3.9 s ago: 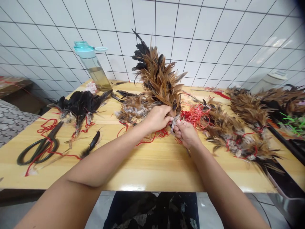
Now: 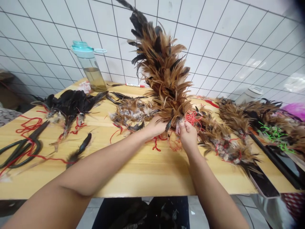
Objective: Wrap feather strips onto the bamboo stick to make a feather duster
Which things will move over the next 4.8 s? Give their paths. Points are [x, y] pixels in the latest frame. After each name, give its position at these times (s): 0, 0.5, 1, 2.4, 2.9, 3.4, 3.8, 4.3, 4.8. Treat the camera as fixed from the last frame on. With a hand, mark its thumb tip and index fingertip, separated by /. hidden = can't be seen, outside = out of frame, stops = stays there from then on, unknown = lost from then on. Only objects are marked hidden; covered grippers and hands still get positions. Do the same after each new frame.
brown feather duster on a stick: [162, 73] [147, 83] [146, 90] [160, 81] [185, 72] [184, 71] [142, 81] [144, 81] [149, 75]
long red string: [155, 142] [139, 138] [158, 148] [159, 144] [158, 143] [159, 144] [160, 149] [158, 145] [157, 141]
left hand: [177, 122]/[175, 124] [184, 120]/[179, 124] [176, 119]/[174, 122] [177, 124]/[167, 130] [179, 125]/[177, 125] [180, 121]/[175, 123] [184, 122]/[183, 122] unknown
right hand: [180, 122]/[181, 131] [182, 122]/[180, 126] [175, 125]/[174, 127] [170, 126]/[173, 136] unknown

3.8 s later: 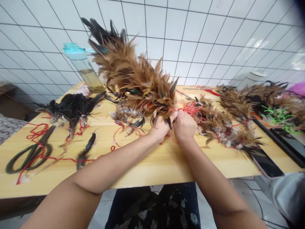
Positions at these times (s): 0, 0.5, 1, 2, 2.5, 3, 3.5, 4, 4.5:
brown feather duster on a stick: [136, 76] [139, 76] [141, 69] [157, 64] [160, 60] [173, 64] [168, 66] [157, 69] [173, 59]
long red string: [161, 141] [160, 137] [159, 133] [160, 136] [158, 136] [157, 141] [142, 132] [157, 141] [157, 141]
right hand: [177, 113]/[177, 116] [172, 118]/[170, 119] [179, 117]/[173, 122] [175, 111]/[175, 122] [175, 111]/[172, 120] [179, 109]/[178, 120] [178, 112]/[176, 119] [179, 114]/[175, 117] [178, 110]/[178, 120]

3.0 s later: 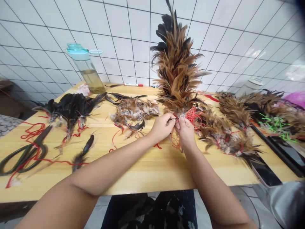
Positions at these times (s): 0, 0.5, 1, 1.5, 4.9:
brown feather duster on a stick: [176, 70] [172, 71] [160, 73] [176, 66] hidden
long red string: [158, 146] [143, 137] [158, 146] [158, 145] [111, 127]
left hand: [174, 121]/[177, 123] [176, 126]/[177, 131] [181, 118]/[177, 121] [175, 119]/[174, 124] [230, 140]/[225, 141]

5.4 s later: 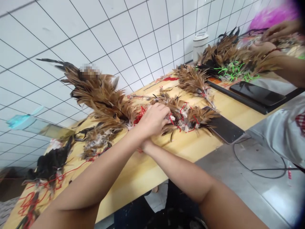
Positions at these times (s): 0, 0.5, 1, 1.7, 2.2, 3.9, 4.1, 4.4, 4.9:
brown feather duster on a stick: hidden [100, 92] [92, 97] [94, 111] [87, 112] [111, 81] [106, 81] [102, 102] [123, 117]
short brown feather strip: [168, 116] [111, 130] [124, 137] [128, 140] [125, 142] [111, 137] [109, 138] [107, 139] [78, 150]
long red string: [79, 168] [79, 168] [79, 168] [79, 168] [79, 168] [79, 168] [79, 168] [79, 168] [104, 120]
left hand: [167, 119]/[168, 117] [105, 125]/[111, 117] [120, 134]/[124, 134] [124, 136]/[127, 135] [123, 133]/[122, 134] [101, 131]/[110, 135] [100, 132]/[110, 135] [96, 131]/[106, 133] [40, 136]/[55, 135]

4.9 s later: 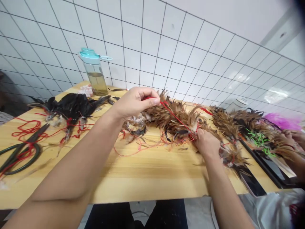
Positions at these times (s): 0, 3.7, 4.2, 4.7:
brown feather duster on a stick: [169, 116] [143, 76] [179, 73] [160, 83]
long red string: [169, 111] hidden [163, 133] [170, 138]
right hand: [200, 134]/[199, 136] [173, 138]/[176, 142] [180, 124]/[180, 128] [177, 127]/[176, 127]

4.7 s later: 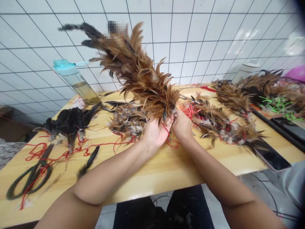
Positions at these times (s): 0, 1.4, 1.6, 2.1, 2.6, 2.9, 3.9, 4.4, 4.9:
brown feather duster on a stick: [138, 73] [139, 77] [142, 75] [150, 74] [144, 76] [163, 60] [173, 57] [121, 63] [125, 83]
long red string: [166, 130] [156, 134] [158, 134] [154, 137] [152, 139] [153, 135] [164, 133] stops
left hand: [162, 114]/[161, 117] [167, 114]/[166, 113] [167, 118]/[168, 118] [166, 128]/[160, 132] [165, 134]/[161, 132] [166, 123]/[165, 122] [167, 109]/[164, 118] [171, 117]/[167, 118] [168, 121]/[166, 117]
right hand: [173, 116]/[173, 117] [164, 123]/[163, 121] [168, 123]/[164, 124] [171, 130]/[168, 134] [172, 132]/[166, 138] [167, 125]/[168, 129] [168, 116]/[173, 120] [168, 120]/[164, 119] [167, 121]/[166, 123]

